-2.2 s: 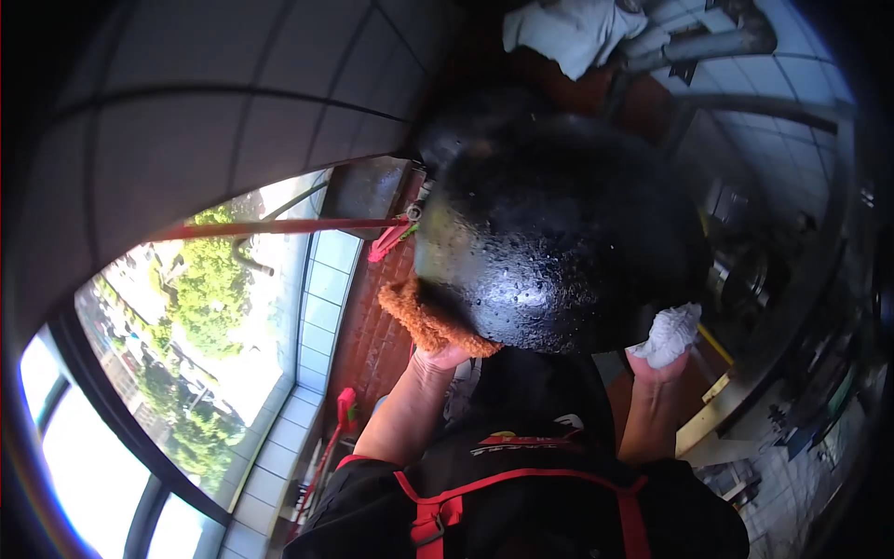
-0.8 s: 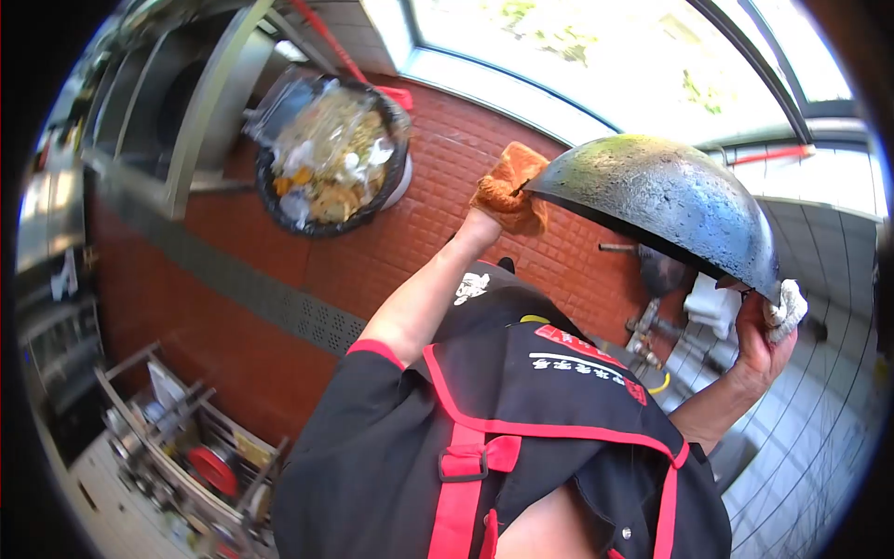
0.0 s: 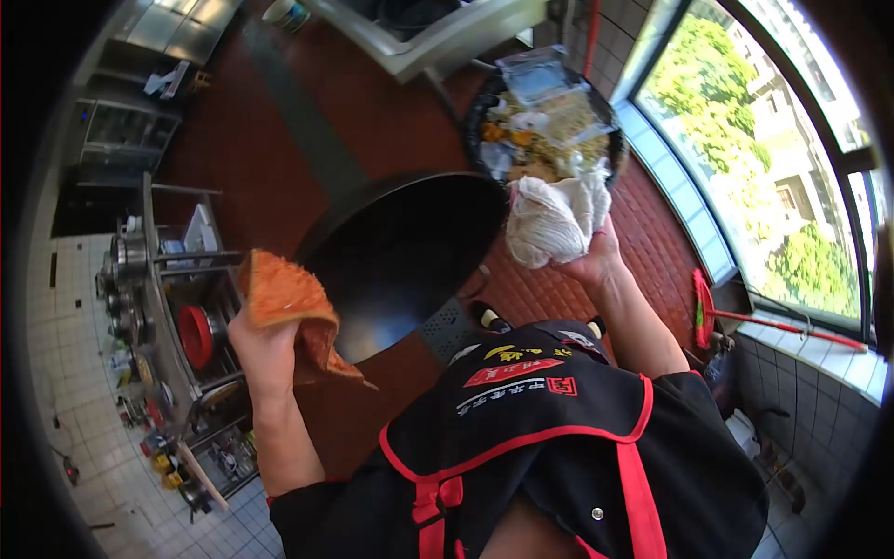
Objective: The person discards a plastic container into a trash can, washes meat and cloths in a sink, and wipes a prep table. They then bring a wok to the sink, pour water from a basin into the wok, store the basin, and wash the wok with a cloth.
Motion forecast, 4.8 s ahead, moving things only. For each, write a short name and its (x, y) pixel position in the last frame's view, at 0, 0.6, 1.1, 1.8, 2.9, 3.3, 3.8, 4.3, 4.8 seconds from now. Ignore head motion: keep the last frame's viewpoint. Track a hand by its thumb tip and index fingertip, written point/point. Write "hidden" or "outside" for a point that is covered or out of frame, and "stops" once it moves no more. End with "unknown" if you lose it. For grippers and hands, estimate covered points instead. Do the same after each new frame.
large black wok: (398, 259) (270, 288) (236, 233) outside outside stops
orange cloth: (293, 305) (226, 324) (202, 252) (192, 24) outside outside outside outside outside
white cloth with pink trim: (556, 217) (427, 43) (343, 3) (421, 38) (411, 38) (425, 60) (423, 21) (433, 9) (410, 4)
black plastic basin: (416, 11) (416, 11) (416, 11) (416, 11) (416, 11) (416, 11) (438, 0) outside outside
left hand: (299, 301)/(290, 284) (207, 316)/(208, 322) (186, 241)/(188, 249) (179, 15)/(183, 18) outside outside outside outside outside
right hand: (598, 183)/(552, 181) (451, 22)/(417, 29) outside (438, 23)/(426, 31) (430, 27)/(421, 35) (439, 52)/(437, 56) (436, 12)/(436, 17) (445, 1)/(444, 9) outside/(423, 0)

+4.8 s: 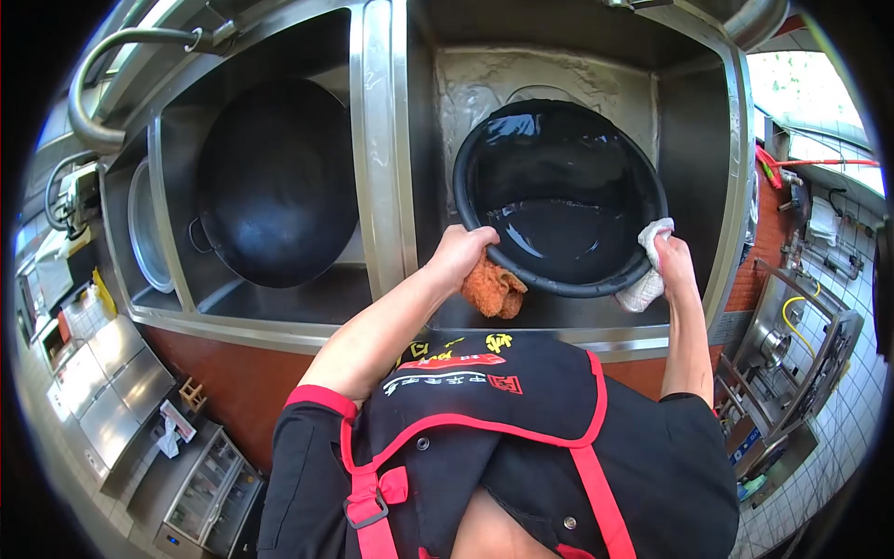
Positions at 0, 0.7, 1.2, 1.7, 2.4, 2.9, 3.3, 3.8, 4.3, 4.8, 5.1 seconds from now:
orange cloth: (493, 286) (425, 404) (368, 400) (387, 386) (338, 433) (280, 473) (330, 475) (289, 456) (252, 442) (224, 430) (199, 441)
white cloth with pink trim: (647, 267) (684, 355) (436, 407) (231, 461) (185, 529) (208, 388) (208, 357) (159, 317) (178, 251) hidden hidden
black plastic basin: (560, 197) (461, 293) (306, 311) (267, 312) (183, 372) (205, 426) (286, 476) (266, 468) (240, 452) (211, 435) (191, 446)
left hand: (495, 235)/(499, 243) (396, 360)/(412, 355) (322, 365)/(339, 364) (342, 349)/(368, 362) (287, 409)/(308, 414) (254, 473)/(253, 457) (313, 484)/(312, 474) (289, 471)/(292, 464) (250, 455)/(249, 446) (221, 442)/(222, 435) (198, 450)/(201, 444)
right hand: (654, 233)/(645, 240) (707, 313)/(685, 308) (331, 358)/(376, 351) (159, 435)/(150, 385) (151, 526)/(139, 496) (181, 395)/(177, 378) (213, 366)/(197, 346) (149, 316)/(151, 304) (156, 246)/(172, 235) (122, 282)/(118, 274) (115, 363)/(114, 361)

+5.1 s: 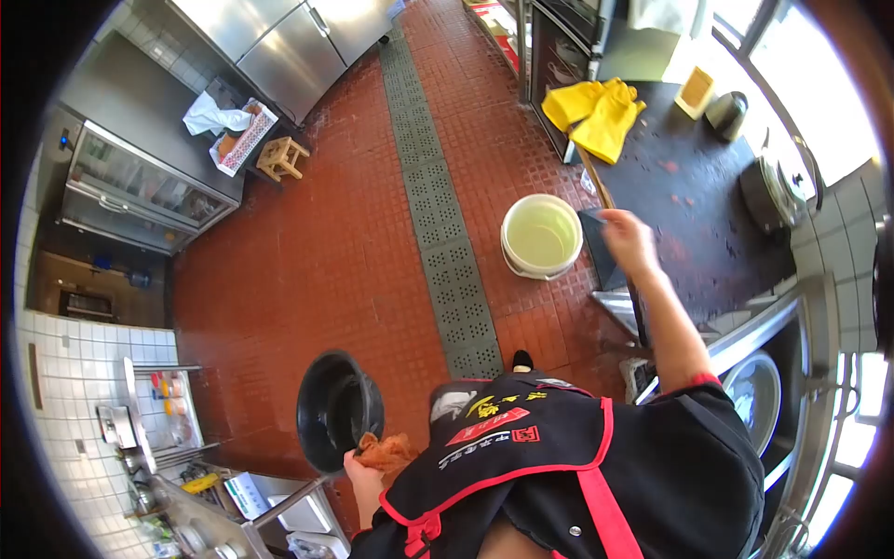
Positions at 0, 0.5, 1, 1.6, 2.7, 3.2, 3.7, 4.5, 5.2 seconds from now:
orange cloth: (386, 453) (298, 326) (306, 168) (343, 35) (349, 31) (354, 22) (367, 29) (367, 24) outside
black plastic basin: (339, 412) (278, 311) (293, 139) (363, 12) outside (438, 4) (464, 23) hidden hidden
left hand: (356, 453)/(364, 442) (284, 323)/(297, 321) (290, 157)/(297, 162) (342, 26)/(343, 29) (345, 28)/(346, 33) (352, 18)/(350, 23) (362, 23)/(360, 32) (363, 20)/(361, 25) outside
right hand: (613, 229)/(607, 217) (522, 195)/(531, 199) (499, 144)/(503, 144) (391, 8)/(398, 18) outside (438, 4)/(434, 8) (456, 28)/(452, 30) (460, 24)/(458, 25) (391, 21)/(390, 24)

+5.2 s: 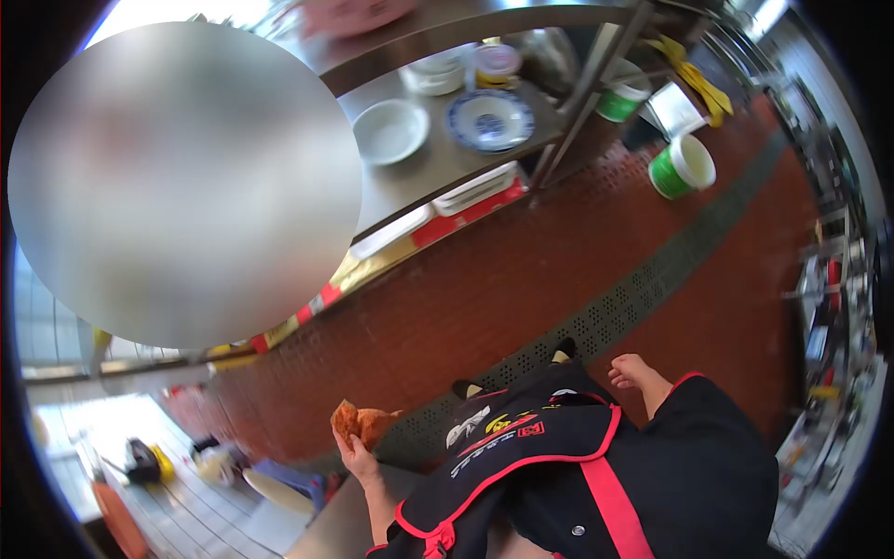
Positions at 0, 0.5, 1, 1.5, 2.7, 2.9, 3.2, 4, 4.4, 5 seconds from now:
orange cloth: (360, 423) (693, 194) (735, 178) (779, 186) (794, 112) (791, 100) (787, 86) (765, 68) (761, 64) (757, 62)
left hand: (353, 434)/(336, 422) (703, 187)/(684, 158) (744, 178)/(744, 184) (786, 182)/(783, 186) (796, 117)/(796, 111) (793, 103)/(792, 98) (788, 87)/(786, 82) (766, 69)/(762, 65) (755, 59)/(753, 57) (751, 57)/(750, 57)
right hand: (614, 365)/(610, 366) (713, 374)/(710, 373) (730, 374)/(727, 373) (748, 345)/(745, 345) (807, 219)/(808, 218) (809, 198)/(810, 198) (804, 137)/(803, 138) (766, 57)/(764, 57) (741, 51)/(738, 51) (746, 62)/(742, 60)

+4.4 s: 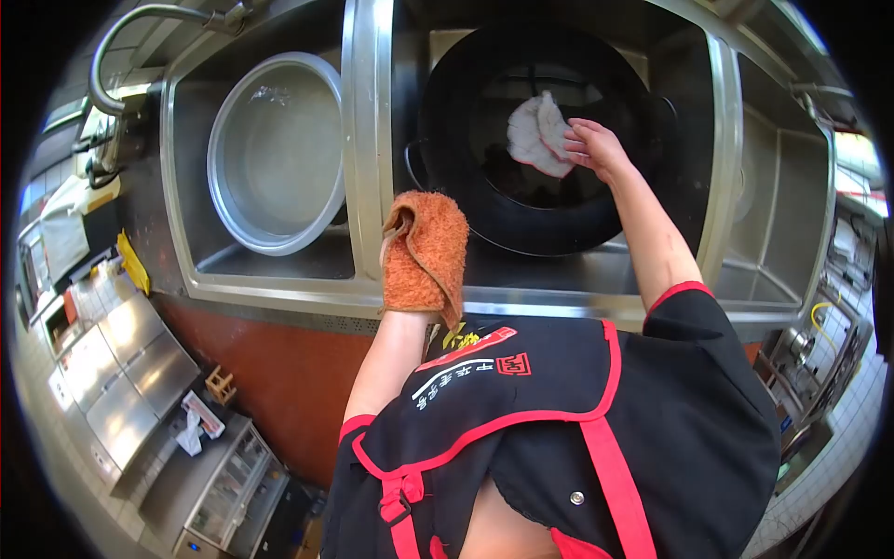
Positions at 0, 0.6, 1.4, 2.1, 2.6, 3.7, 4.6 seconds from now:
large black wok: (538, 138) (529, 132) (530, 138) (532, 141) (534, 141) (507, 152) (505, 160)
orange cloth: (426, 256) (426, 234) (437, 244) (436, 250) (436, 245) (424, 253) (425, 254)
white cloth with pink trim: (541, 136) (578, 140) (577, 76) (473, 102) (602, 163) (656, 236) (665, 114)
left hand: (402, 223)/(422, 204) (397, 198)/(422, 191) (427, 216)/(430, 206) (427, 219)/(430, 208) (424, 214)/(430, 205) (415, 220)/(415, 214) (417, 225)/(415, 217)
right hand: (569, 124)/(566, 120) (563, 175)/(562, 156) (585, 102)/(570, 82) (468, 139)/(464, 121) (623, 168)/(622, 163) (671, 234)/(672, 230) (684, 141)/(683, 136)

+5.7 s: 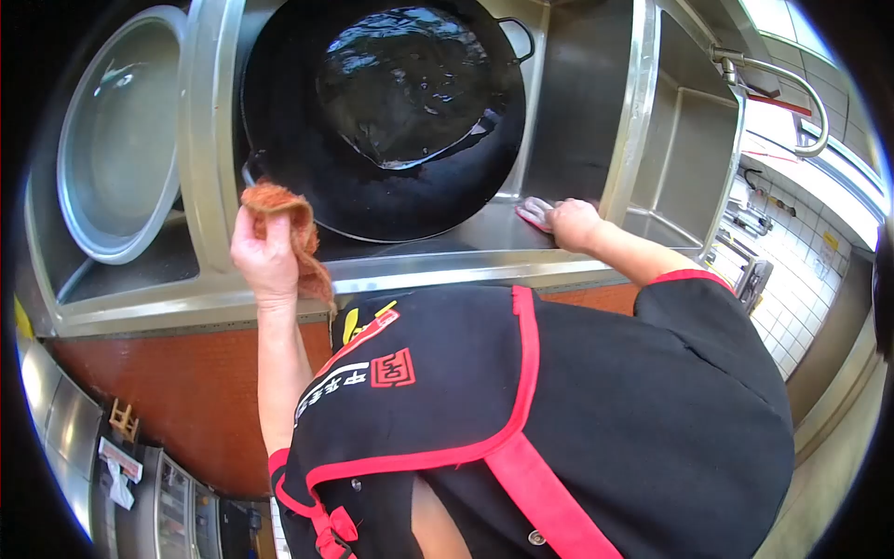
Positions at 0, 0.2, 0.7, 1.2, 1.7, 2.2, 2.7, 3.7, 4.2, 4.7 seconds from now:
large black wok: (383, 112) (379, 111) (371, 93) (375, 87) (361, 83) (356, 85) (357, 85) (385, 79) (378, 75) (386, 79)
white cloth with pink trim: (536, 214) (517, 210) (373, 74) (415, 102) (297, 133) (184, 93) (396, 89) outside outside (389, 91)
right hand: (560, 232)/(561, 228) (541, 202)/(534, 202) (370, 130)/(367, 94) (451, 82)/(453, 77) (308, 122)/(302, 125) (180, 139)/(160, 124) (414, 57)/(411, 63) outside outside (391, 72)/(391, 73)

